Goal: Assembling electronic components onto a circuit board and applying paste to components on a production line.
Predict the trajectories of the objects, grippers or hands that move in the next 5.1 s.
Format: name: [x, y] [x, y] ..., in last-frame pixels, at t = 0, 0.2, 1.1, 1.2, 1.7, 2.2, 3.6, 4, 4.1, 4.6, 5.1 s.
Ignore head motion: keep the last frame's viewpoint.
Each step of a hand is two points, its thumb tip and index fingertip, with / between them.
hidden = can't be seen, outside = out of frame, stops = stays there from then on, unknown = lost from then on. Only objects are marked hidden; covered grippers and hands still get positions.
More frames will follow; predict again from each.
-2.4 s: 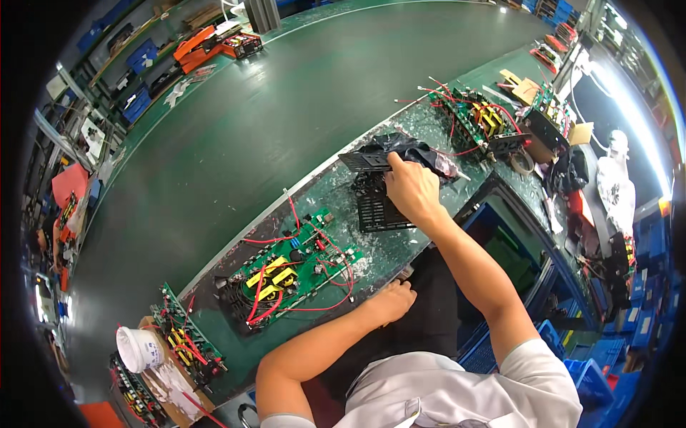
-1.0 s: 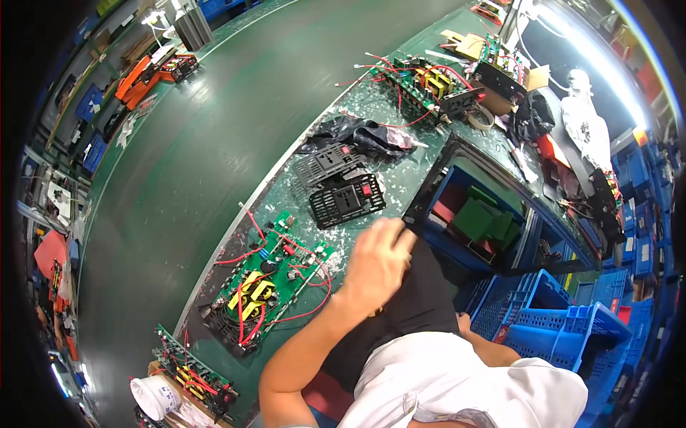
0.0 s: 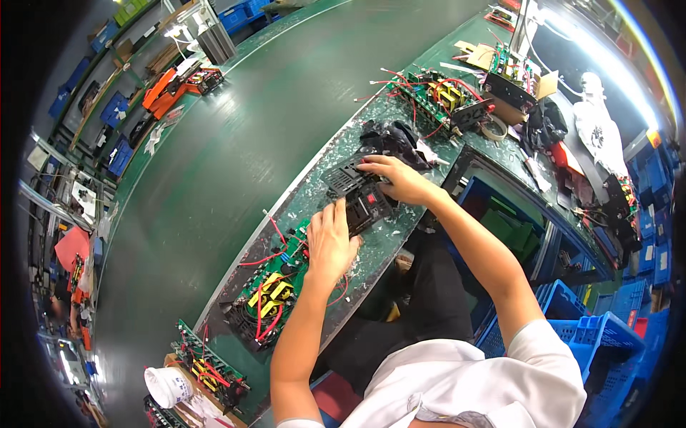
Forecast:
black vented end panel with red switch: [349, 177] [353, 162] [338, 166] stops
black vented end panel with red switch: [363, 208] [367, 206] [344, 221] [342, 222] [313, 213] [301, 222] [338, 200] [329, 211] [324, 213] [313, 214] [313, 216]
left hand: [354, 237]/[340, 199] [353, 236]/[342, 195] [295, 247]/[290, 222] [312, 254]/[311, 211] [290, 239]/[299, 217] [285, 241]/[293, 220] [292, 237]/[280, 231] [301, 227]/[297, 213] [302, 227]/[300, 215] [300, 228]/[300, 218] [301, 229]/[300, 223]
right hand: [379, 186]/[361, 170] [379, 169]/[375, 158] [371, 227]/[369, 220] [367, 230]/[363, 224] [474, 280]/[474, 283] [469, 327]/[470, 328] [344, 216]/[347, 184] [336, 224]/[335, 194] [333, 226]/[330, 194] [332, 233]/[318, 201] [338, 233]/[314, 202]

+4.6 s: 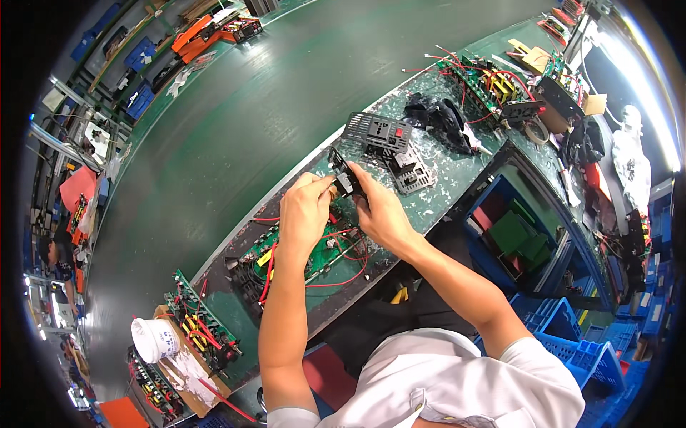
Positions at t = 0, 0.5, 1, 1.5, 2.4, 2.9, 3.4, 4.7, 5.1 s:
left hand: [327, 189]/[329, 178] [329, 190]/[329, 184] [284, 204]/[288, 186] [266, 202]/[266, 191] [335, 205]/[335, 196] [334, 203]/[337, 194] [336, 205]/[339, 195] [323, 248]/[326, 237] [342, 296]/[339, 275]
right hand: [360, 200]/[352, 164] [367, 201]/[349, 163] [365, 196]/[361, 168] [360, 198]/[361, 172] [358, 198]/[357, 175] [359, 197]/[356, 173] [359, 199]/[358, 173] [372, 262]/[364, 251] [372, 253]/[357, 238]

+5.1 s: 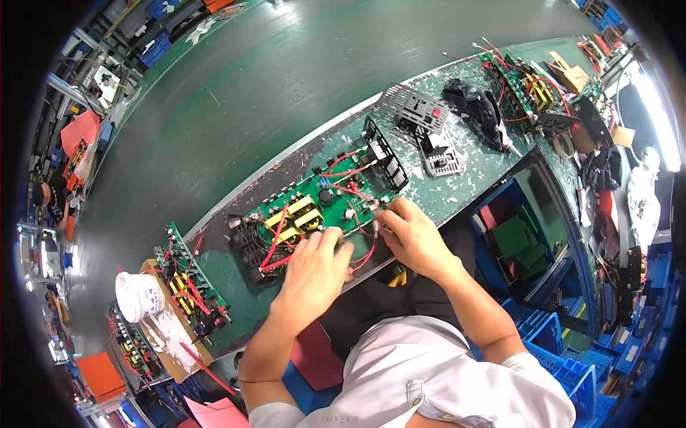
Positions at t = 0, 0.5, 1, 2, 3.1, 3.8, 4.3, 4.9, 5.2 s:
black vented end panel with red switch: [385, 155] [385, 155] [385, 155] [385, 155] [385, 155] [385, 155] [378, 144] [365, 169] [365, 167]
left hand: [348, 272]/[349, 250] [230, 223]/[228, 216] [199, 249]/[202, 248] [333, 184]/[345, 175] [357, 203]/[362, 161] [358, 198]/[362, 186] [341, 179]/[346, 168] [336, 174]/[341, 163] [341, 173]/[342, 163]
right hand: [387, 231]/[375, 213] [372, 246]/[374, 212] [380, 238]/[386, 234] [387, 239]/[388, 233] [376, 184]/[372, 179] [372, 192]/[369, 177] [378, 147]/[395, 115] [373, 182]/[362, 152] [374, 181]/[362, 151]

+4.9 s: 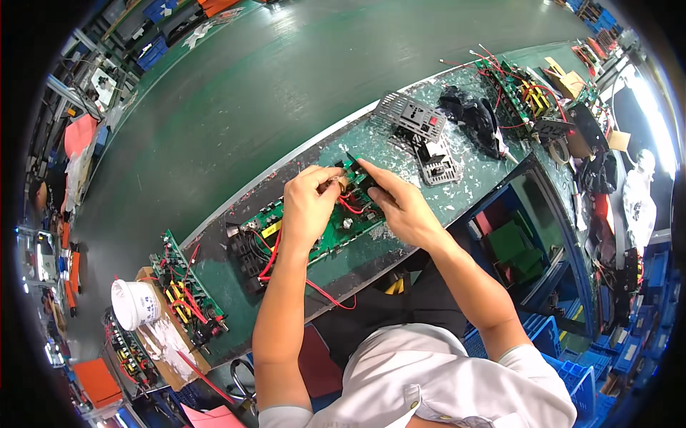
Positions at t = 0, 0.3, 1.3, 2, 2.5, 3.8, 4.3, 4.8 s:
black vented end panel with red switch: [363, 178] [363, 176] [361, 177] [358, 187] [361, 173] [361, 177] [359, 186] [390, 171]
left hand: [334, 183]/[339, 172] [339, 182]/[340, 172] [335, 181]/[339, 170] [334, 181]/[337, 170] [343, 182]/[350, 165] [337, 183]/[340, 172] [338, 184]/[339, 174] [216, 199]/[220, 194]
right hand: [372, 191]/[361, 161] [372, 190]/[360, 160] [369, 190]/[360, 163] [366, 196]/[357, 163] [360, 186]/[365, 173] [373, 189]/[365, 163] [370, 198]/[360, 168] [376, 251]/[375, 227]

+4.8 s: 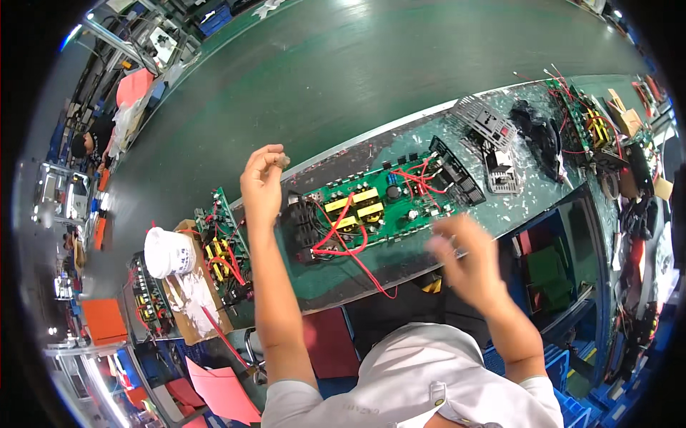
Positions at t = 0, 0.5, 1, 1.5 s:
left hand: [278, 165]/[284, 161] [283, 170]/[289, 164] [376, 236]/[391, 205] [326, 181]/[337, 181]
right hand: [433, 244]/[437, 221] [381, 275]/[383, 269] [414, 225]/[417, 200] [471, 205]/[479, 215]

